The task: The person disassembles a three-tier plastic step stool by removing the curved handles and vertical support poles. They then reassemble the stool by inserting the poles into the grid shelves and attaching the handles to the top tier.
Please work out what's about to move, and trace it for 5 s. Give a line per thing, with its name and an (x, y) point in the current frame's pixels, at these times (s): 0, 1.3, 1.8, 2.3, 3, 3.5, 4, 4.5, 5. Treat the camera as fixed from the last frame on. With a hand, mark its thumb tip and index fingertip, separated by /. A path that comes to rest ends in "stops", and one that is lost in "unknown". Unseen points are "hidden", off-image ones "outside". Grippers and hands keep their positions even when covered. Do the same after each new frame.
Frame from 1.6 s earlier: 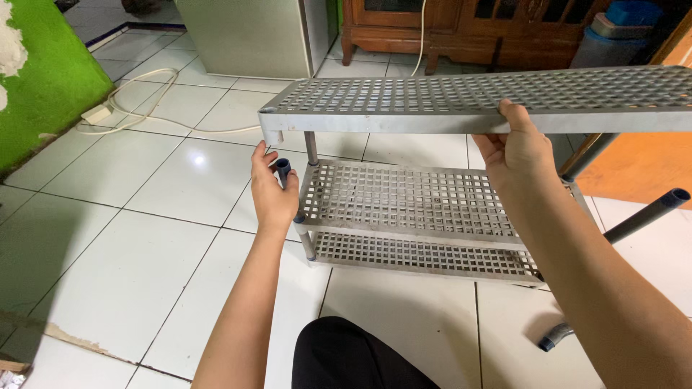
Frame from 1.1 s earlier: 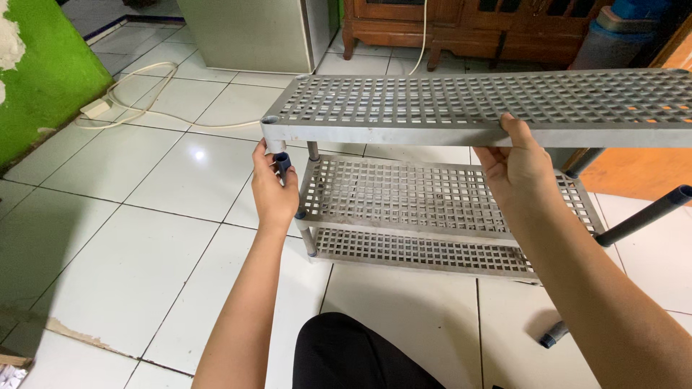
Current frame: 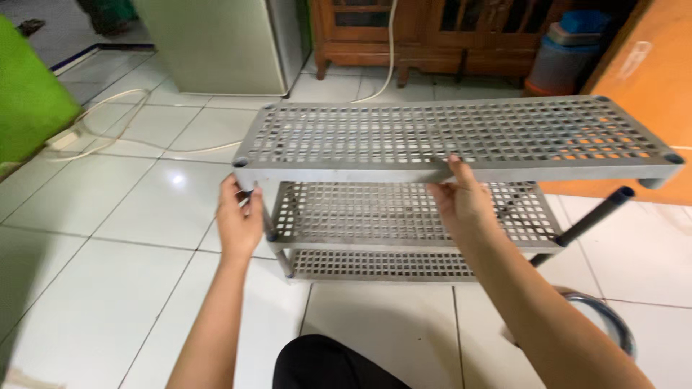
gray plastic grid shelf: (449, 137) hidden hidden (468, 131) (415, 155) (409, 157) (401, 161) (393, 167) (388, 169)
right hand: (452, 156)/(442, 167) (593, 193)/(608, 186) (591, 191)/(599, 189) (581, 199)/(590, 188) (569, 134)/(548, 137) (556, 144)/(553, 140) (554, 146)/(551, 145) (555, 142)/(553, 141) (560, 141)/(556, 141)

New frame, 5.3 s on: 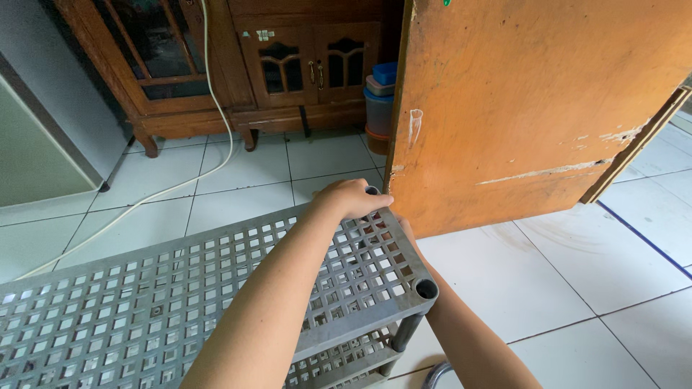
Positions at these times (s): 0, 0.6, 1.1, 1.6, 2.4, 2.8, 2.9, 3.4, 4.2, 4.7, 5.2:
gray plastic grid shelf: (189, 309) (190, 312) (193, 271) stops
curved gray plastic handle: (442, 368) (442, 368) (442, 368) (442, 368) (490, 327) (517, 281) (426, 265) outside outside outside outside
left hand: (389, 202)/(364, 195) (392, 206)/(363, 197) (464, 236)/(447, 204) outside/(499, 355) (460, 374)/(456, 348) (442, 387)/(437, 350) outside/(331, 373) outside outside outside outside
right hand: (372, 225)/(371, 225) (376, 225)/(370, 217) (435, 267)/(430, 258) (495, 378)/(490, 367) (507, 378)/(522, 366) (529, 259)/(545, 238) (483, 221)/(499, 190) outside outside outside outside

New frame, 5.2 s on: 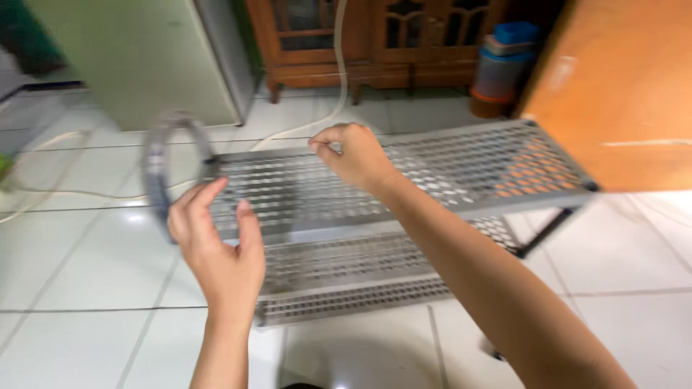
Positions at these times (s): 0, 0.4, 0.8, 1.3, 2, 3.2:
curved gray plastic handle: (557, 345) (557, 345) (557, 345) (555, 322) (666, 54) (629, 90)
left hand: (243, 206)/(222, 183) (551, 200)/(548, 190) (587, 284)/(586, 278) (525, 351)/(513, 335) (563, 105)/(564, 82) (571, 191)/(574, 164)
right hand: (315, 149)/(313, 144) (531, 182)/(538, 185) (635, 288)/(624, 283) (585, 362)/(588, 352) outside (609, 160)/(640, 127)

